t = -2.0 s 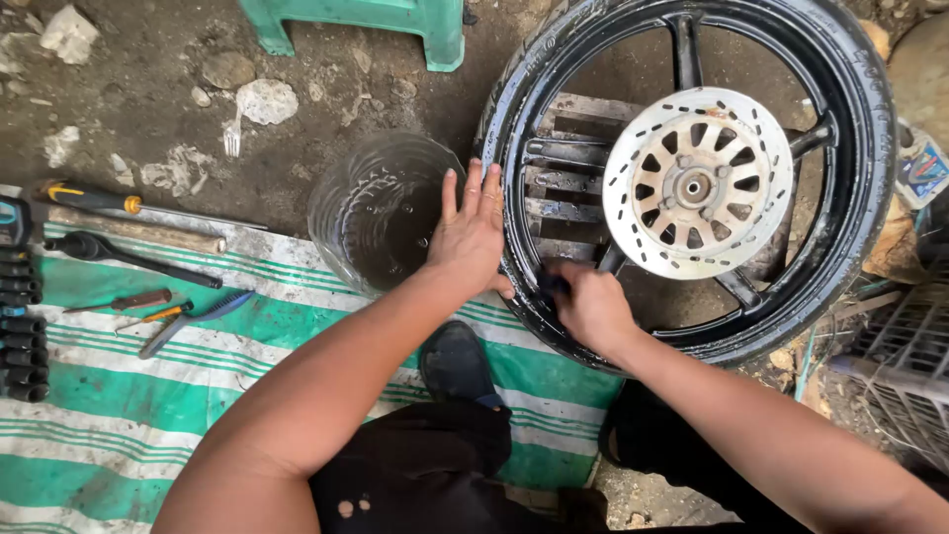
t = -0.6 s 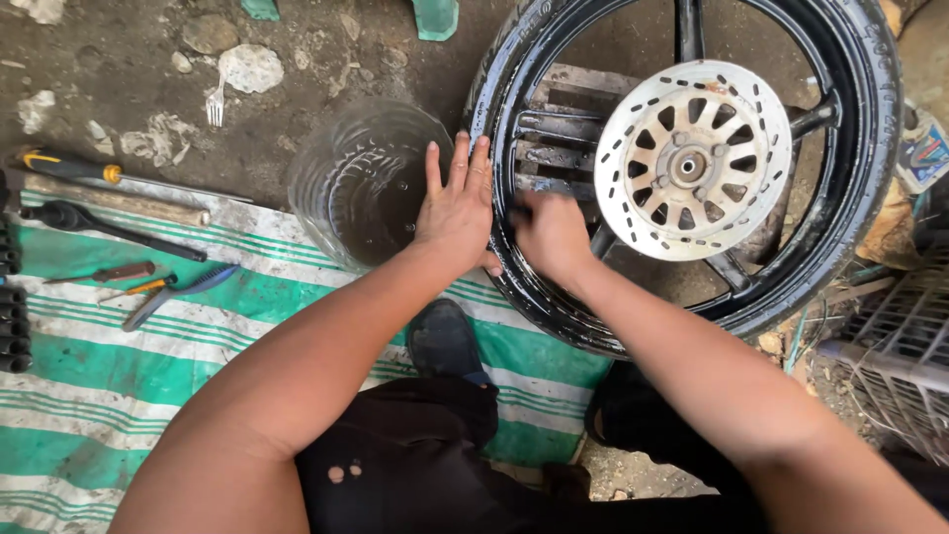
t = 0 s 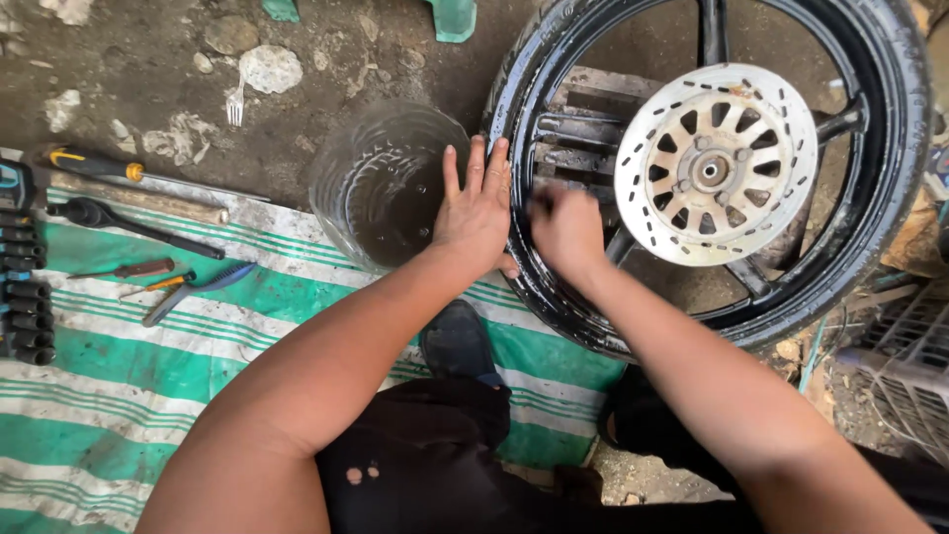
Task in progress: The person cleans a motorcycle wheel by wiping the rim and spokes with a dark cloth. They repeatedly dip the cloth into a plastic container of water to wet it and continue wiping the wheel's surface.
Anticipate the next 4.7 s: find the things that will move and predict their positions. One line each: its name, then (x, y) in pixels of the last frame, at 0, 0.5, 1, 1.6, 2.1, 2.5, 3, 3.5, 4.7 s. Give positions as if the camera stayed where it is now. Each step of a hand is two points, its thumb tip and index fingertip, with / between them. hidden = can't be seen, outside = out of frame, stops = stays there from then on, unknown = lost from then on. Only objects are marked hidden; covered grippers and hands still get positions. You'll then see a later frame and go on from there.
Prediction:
dark cloth: (537, 208) (562, 273) (565, 290) (553, 255) (545, 260) (544, 261) (543, 248) (548, 261) (566, 277)
right hand: (534, 204)/(532, 203) (556, 274)/(556, 264) (558, 297)/(551, 284) (542, 258)/(546, 242) (538, 260)/(541, 250) (538, 264)/(540, 255) (533, 252)/(535, 246) (538, 266)/(537, 259) (569, 273)/(565, 254)

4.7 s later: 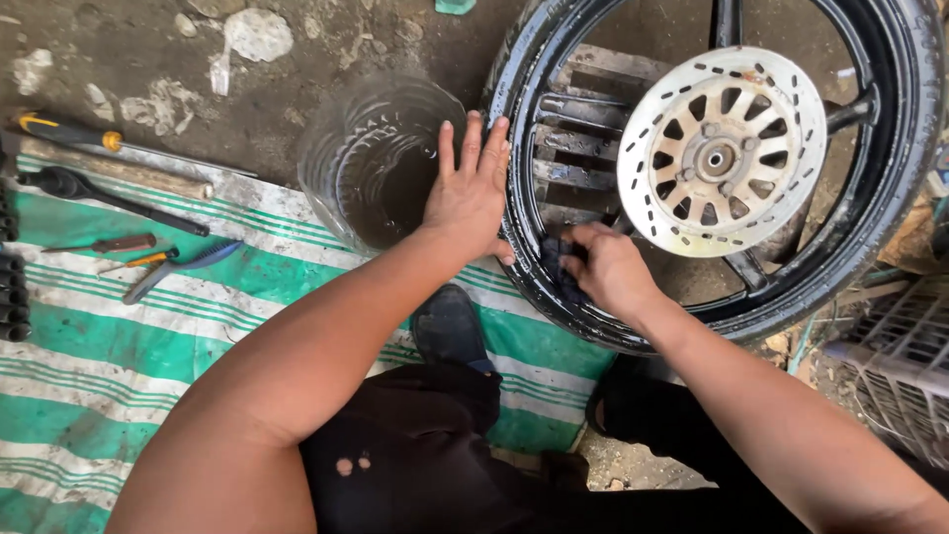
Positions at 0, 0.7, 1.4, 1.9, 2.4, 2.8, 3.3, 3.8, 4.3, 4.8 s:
dark cloth: (560, 264) (546, 235) (569, 267) (567, 274) (561, 266) (577, 254) (401, 181) (405, 209) (412, 187) (404, 177)
clear plastic water container: (383, 166) (383, 166) (383, 166) (383, 166) (383, 166) (391, 185) (387, 171) stops
left hand: (512, 262)/(502, 145) (512, 260)/(501, 144) (512, 262)/(501, 145) (514, 264)/(501, 149) (514, 266)/(502, 150) (443, 117)/(420, 70) (372, 86)/(364, 77) (359, 124)/(375, 111) (388, 183)/(407, 158) (385, 180)/(395, 162)
right hand: (564, 260)/(560, 240) (538, 232)/(531, 230) (563, 276)/(557, 269) (563, 271)/(560, 267) (562, 266)/(560, 268) (575, 224)/(576, 211) (391, 170)/(401, 158) (395, 217)/(412, 207) (391, 165)/(415, 152) (400, 191)/(406, 145)

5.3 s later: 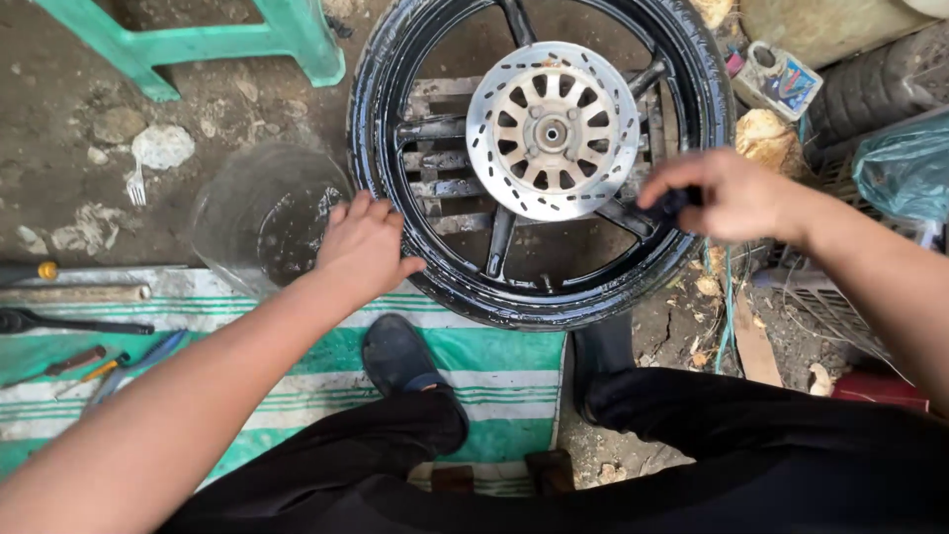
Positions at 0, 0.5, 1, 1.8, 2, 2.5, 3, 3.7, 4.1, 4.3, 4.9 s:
dark cloth: (670, 205) (588, 289) (634, 234) (686, 154) (679, 191) (687, 99) (699, 92) (658, 38) outside (542, 31) (520, 22)
left hand: (424, 267)/(392, 225) (426, 281)/(390, 190) (420, 288)/(387, 193) (422, 294)/(389, 198) (422, 295)/(389, 196) (420, 293)/(388, 196) (419, 294)/(386, 197) (419, 292)/(389, 197) (419, 293)/(392, 198) (424, 294)/(393, 195) (427, 293)/(398, 197)
right hand: (687, 223)/(637, 210) (579, 305)/(574, 291) (635, 280)/(644, 270) (710, 204)/(677, 198) (687, 201)/(665, 186) (697, 118)/(704, 109) (697, 81)/(724, 102) (645, 43)/(666, 38) outside (565, 33)/(536, 33) (514, 48)/(538, 24)

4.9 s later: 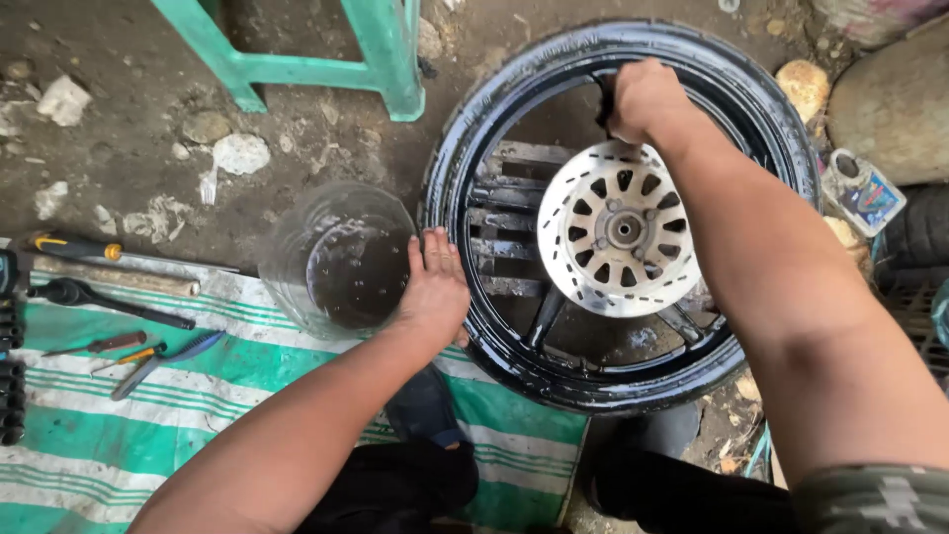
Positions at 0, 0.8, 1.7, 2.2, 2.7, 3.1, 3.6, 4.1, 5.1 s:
dark cloth: (607, 101) (491, 168) (499, 164) (345, 272) (377, 280) (374, 291) (369, 284) (338, 249) (438, 249)
left hand: (463, 345)/(453, 246) (460, 344)/(451, 246) (465, 344)/(454, 242) (303, 194)/(327, 196) (315, 210)/(334, 220) (308, 203)/(326, 214) (301, 221)/(320, 234) (325, 269)/(316, 241) (319, 238)/(331, 232)
right hand: (596, 124)/(624, 104) (476, 182)/(470, 186) (514, 180)/(497, 119) (332, 277)/(352, 238) (356, 285)/(370, 257) (342, 287)/(359, 260) (333, 296)/(353, 273) (345, 248)/(343, 235) (427, 255)/(405, 224)

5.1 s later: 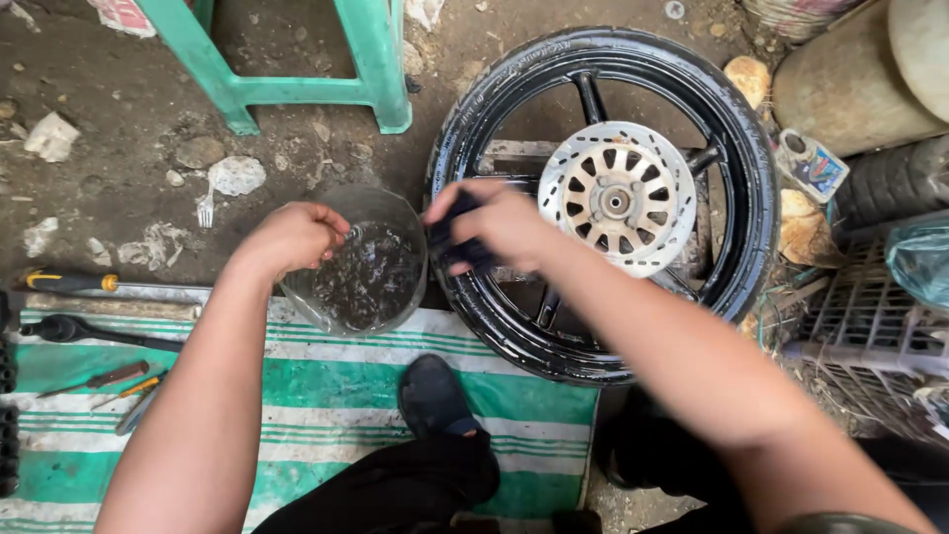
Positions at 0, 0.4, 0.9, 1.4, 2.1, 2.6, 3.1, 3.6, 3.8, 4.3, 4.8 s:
dark cloth: (461, 233) (645, 162) (783, 185) (749, 133) (706, 161) (698, 162) (706, 165) (713, 166) (712, 165) (702, 192) (693, 216)
left hand: (335, 242)/(345, 236) (369, 223)/(377, 219) (484, 264)/(458, 204) (480, 303)/(445, 209) stops
right hand: (452, 239)/(428, 212) (639, 176)/(624, 157) (782, 178)/(783, 148) (743, 142)/(763, 114) (709, 181)/(701, 158) (707, 161)/(709, 165) (716, 197)/(688, 189) (709, 201)/(691, 164) (712, 191)/(700, 165) (717, 209)/(683, 180) (677, 237)/(657, 219)

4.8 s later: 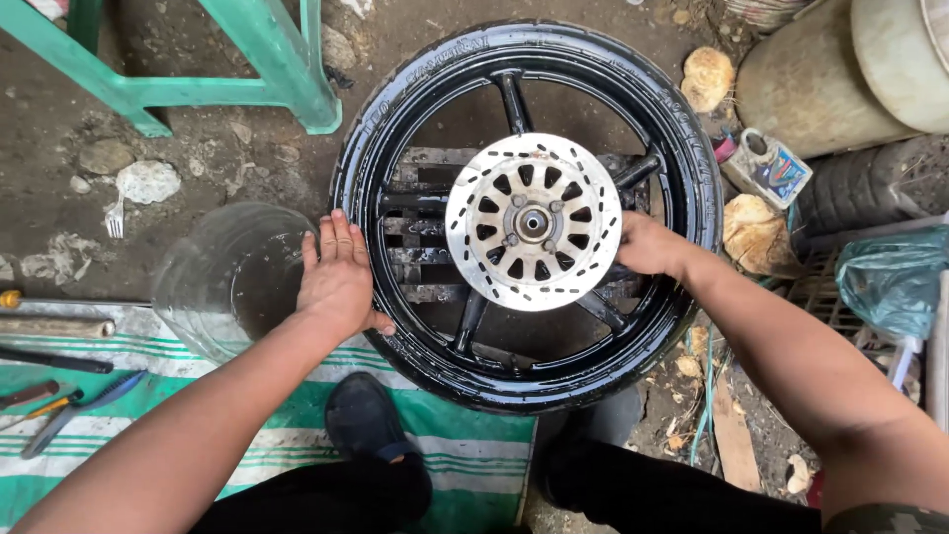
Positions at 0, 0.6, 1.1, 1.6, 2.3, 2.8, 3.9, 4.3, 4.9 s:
dark cloth: (621, 237) (631, 219) (646, 175) (644, 177) (680, 154) (624, 119) (591, 79) (521, 98) (533, 97)
right hand: (603, 260)/(586, 239) (619, 245)/(593, 220) (650, 200)/(641, 177) (656, 205)/(634, 178) (706, 164)/(696, 148) (646, 120)/(633, 104) (595, 92)/(590, 56) (540, 120)/(512, 98) (517, 81)/(557, 79)

